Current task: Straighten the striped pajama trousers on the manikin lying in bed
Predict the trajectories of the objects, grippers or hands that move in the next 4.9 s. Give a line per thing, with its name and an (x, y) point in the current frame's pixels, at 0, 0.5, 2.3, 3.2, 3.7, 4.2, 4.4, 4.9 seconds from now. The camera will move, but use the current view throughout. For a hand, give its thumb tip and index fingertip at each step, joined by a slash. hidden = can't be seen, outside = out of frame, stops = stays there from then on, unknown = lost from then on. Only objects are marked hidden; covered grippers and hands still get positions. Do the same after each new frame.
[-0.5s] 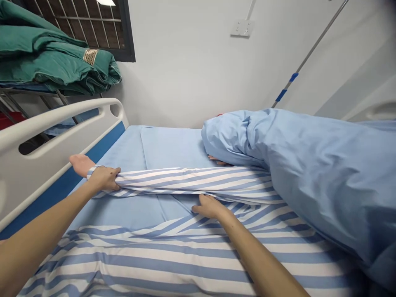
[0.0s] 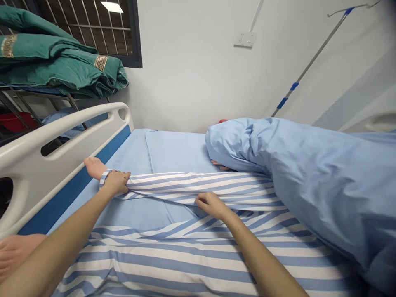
manikin leg in striped pajama trousers: (189, 187) (173, 189) (168, 265) stops
manikin leg in striped pajama trousers: (176, 257) (176, 257) (183, 263) (217, 236) (230, 230) (219, 251) (207, 254) (193, 267)
left hand: (126, 188)/(129, 178) (125, 188)/(128, 177) (65, 294)/(92, 261) (141, 287)/(152, 240) (169, 285)/(169, 254) outside/(153, 263) outside/(131, 260) outside/(96, 265)
right hand: (199, 200)/(198, 206) (188, 173)/(187, 175) outside unknown

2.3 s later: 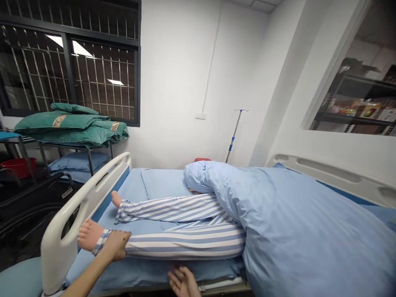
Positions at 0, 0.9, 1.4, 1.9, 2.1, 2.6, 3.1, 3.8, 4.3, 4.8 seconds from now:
manikin leg in striped pajama trousers: (173, 244) (187, 222) (194, 220) (189, 230) (184, 232) (179, 248) (177, 254) (188, 225) (193, 222) (182, 234)
left hand: (121, 252)/(129, 241) (155, 244)/(158, 225) (167, 246)/(166, 233) (158, 249)/(159, 235) (147, 249)/(150, 233) (120, 260)/(132, 242) (122, 265)/(131, 250) (147, 251)/(153, 232) (159, 253)/(163, 238) (136, 252)/(143, 235)
right hand: (181, 265)/(181, 268) (211, 233)/(208, 232) (210, 231)/(209, 228) (208, 239)/(207, 237) (203, 242)/(202, 241) (186, 259)/(186, 257) (185, 261)/(185, 259) (211, 236)/(209, 234) (213, 233)/(212, 231) (203, 244)/(201, 242)

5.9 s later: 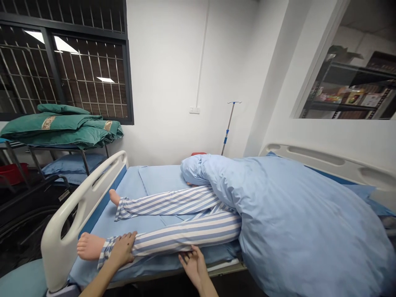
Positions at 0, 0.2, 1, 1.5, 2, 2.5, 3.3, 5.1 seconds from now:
manikin leg in striped pajama trousers: (176, 237) (178, 228) (187, 206) (182, 214) (173, 229) (173, 229) (173, 236) (168, 224)
left hand: (129, 255)/(137, 233) (141, 248)/(146, 226) (165, 235)/(164, 216) (142, 239)/(147, 229) (118, 243)/(126, 233) (116, 243)/(125, 232) (119, 247)/(125, 236) unknown
right hand: (193, 245)/(192, 246) (200, 238)/(198, 238) (213, 216)/(211, 216) (209, 221)/(204, 220) (191, 238)/(190, 239) (190, 238)/(190, 241) (188, 243)/(190, 245) (135, 252)/(140, 259)

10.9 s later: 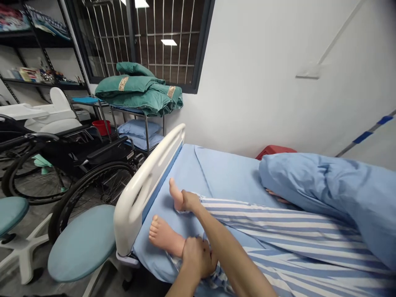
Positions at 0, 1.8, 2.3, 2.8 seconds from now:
manikin leg in striped pajama trousers: (254, 217) (260, 225) (259, 222) (257, 222)
right hand: (181, 207)/(183, 196) (178, 204)/(176, 201) (181, 203)/(181, 205) (182, 200)/(183, 203)

